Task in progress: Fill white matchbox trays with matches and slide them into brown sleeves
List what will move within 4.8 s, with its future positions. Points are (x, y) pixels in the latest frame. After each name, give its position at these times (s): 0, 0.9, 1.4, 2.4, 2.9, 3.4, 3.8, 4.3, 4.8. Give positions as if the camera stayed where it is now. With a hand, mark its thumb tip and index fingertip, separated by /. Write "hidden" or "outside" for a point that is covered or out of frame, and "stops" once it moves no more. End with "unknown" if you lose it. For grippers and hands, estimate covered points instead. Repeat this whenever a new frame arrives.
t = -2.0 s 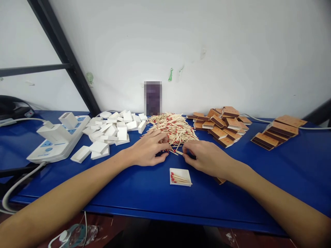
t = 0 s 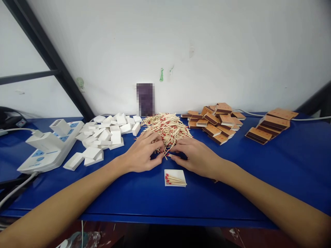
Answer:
small bunch of matches: (169, 154) (173, 158) (174, 159) (174, 161) (173, 160) (174, 160) (173, 160) (176, 160) (174, 163)
left hand: (163, 154)/(163, 153) (164, 156)/(166, 158) (160, 153)/(165, 155) (162, 158)/(169, 159) (162, 158)/(170, 159) (162, 157)/(169, 156) (164, 157)/(167, 158) (169, 185)/(169, 171) (163, 155)/(169, 160)
right hand: (171, 156)/(172, 155) (180, 159)/(174, 159) (181, 149)/(175, 152) (178, 161)/(176, 164) (179, 163)/(179, 167) (180, 157)/(179, 160) (175, 158)/(174, 160) (175, 165)/(173, 162) (176, 165)/(176, 165)

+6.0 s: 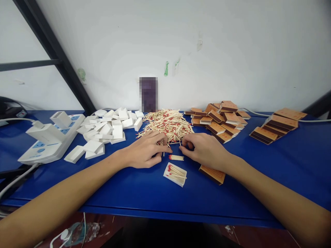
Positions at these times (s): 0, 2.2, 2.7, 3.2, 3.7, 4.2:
white matchbox tray with matches: (175, 174) (175, 174) (175, 175) (179, 182) stops
right hand: (182, 147)/(187, 149) (183, 147)/(183, 150) (176, 146)/(181, 150) (184, 149)/(181, 153) (191, 142)/(187, 143) (186, 141)/(187, 144)

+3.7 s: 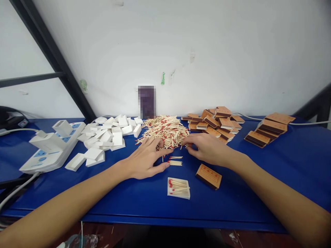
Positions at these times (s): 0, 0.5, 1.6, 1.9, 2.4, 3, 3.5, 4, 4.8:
left hand: (170, 165)/(174, 152) (170, 165)/(173, 151) (164, 156)/(170, 151) (166, 156)/(171, 151) (175, 149)/(170, 155) (173, 149)/(171, 154) (171, 151)/(173, 156) (164, 156)/(170, 153) (171, 168)/(172, 159)
right hand: (190, 147)/(186, 149) (185, 146)/(186, 149) (183, 153)/(184, 156) (185, 153)/(186, 156) (183, 154)/(185, 158) (181, 153)/(180, 157) (183, 152)/(182, 157) (181, 154)/(182, 157) (178, 166)/(176, 164)

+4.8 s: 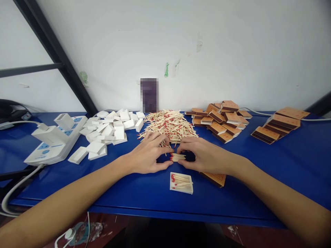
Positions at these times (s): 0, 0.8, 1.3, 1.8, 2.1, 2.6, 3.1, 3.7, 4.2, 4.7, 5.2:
small bunch of matches: (177, 158) (177, 159) (177, 158) (177, 158) (177, 157) (177, 157) (183, 178) (181, 180) (179, 176) hidden hidden
left hand: (173, 163)/(174, 154) (175, 163)/(171, 156) (173, 161)/(170, 157) (173, 160)/(170, 157) (173, 160)/(168, 158) (173, 160)/(168, 158) (177, 181)/(171, 179) (177, 191)/(175, 175) (176, 188)/(173, 174) (176, 188)/(178, 176) (178, 193)/(183, 179)
right hand: (180, 161)/(179, 159) (181, 163)/(181, 161) (181, 160)/(180, 163) (181, 160)/(180, 163) (182, 161)/(181, 162) (181, 161)/(181, 162) (189, 184)/(196, 185) (186, 183)/(194, 186) (187, 171)/(188, 173) (186, 174)/(191, 174) (190, 180)/(192, 172)

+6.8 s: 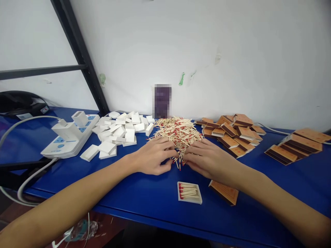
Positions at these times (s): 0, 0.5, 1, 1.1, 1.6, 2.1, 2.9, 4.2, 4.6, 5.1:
brown matchbox sleeve: (224, 191) (224, 191) (226, 182) (226, 185) (225, 186) hidden hidden hidden hidden hidden
small bunch of matches: (179, 163) (179, 163) (179, 163) (179, 163) (179, 163) (179, 163) (193, 170) (191, 171) (185, 173) (184, 169)
left hand: (172, 161)/(176, 160) (175, 166)/(181, 164) (178, 169)/(183, 164) (178, 167)/(181, 164) (184, 181)/(189, 178) (182, 173)/(182, 166) (181, 172)/(181, 171) (176, 171)/(186, 179) (174, 160)/(179, 162) (178, 168)/(179, 166)
right hand: (186, 161)/(184, 162) (196, 168)/(187, 161) (195, 156)/(188, 156) (195, 154)/(189, 154) (220, 186)/(212, 176) (194, 170)/(197, 170) (203, 176)/(207, 179) (199, 170)/(201, 173) (190, 171)/(191, 175) (189, 168)/(187, 168)

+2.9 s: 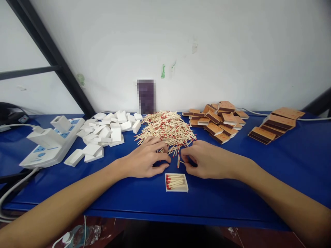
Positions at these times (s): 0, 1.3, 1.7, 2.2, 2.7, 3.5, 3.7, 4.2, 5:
small bunch of matches: (179, 161) (177, 163) (172, 165) (172, 162) (172, 161) (172, 160) (173, 160) (171, 160) (171, 162)
left hand: (168, 165)/(169, 164) (163, 165)/(174, 171) (161, 155)/(166, 156) (165, 161)/(167, 160) (164, 161)/(167, 159) (163, 161)/(170, 159) (163, 162)/(170, 159) (163, 163)/(169, 158) (161, 161)/(161, 158)
right hand: (190, 165)/(193, 168) (186, 160)/(188, 163) (177, 162)/(178, 167) (176, 160)/(175, 161) (178, 156)/(174, 159) (180, 149)/(176, 152) (181, 155)/(179, 158) (177, 157)/(179, 161) (173, 162)/(172, 165)

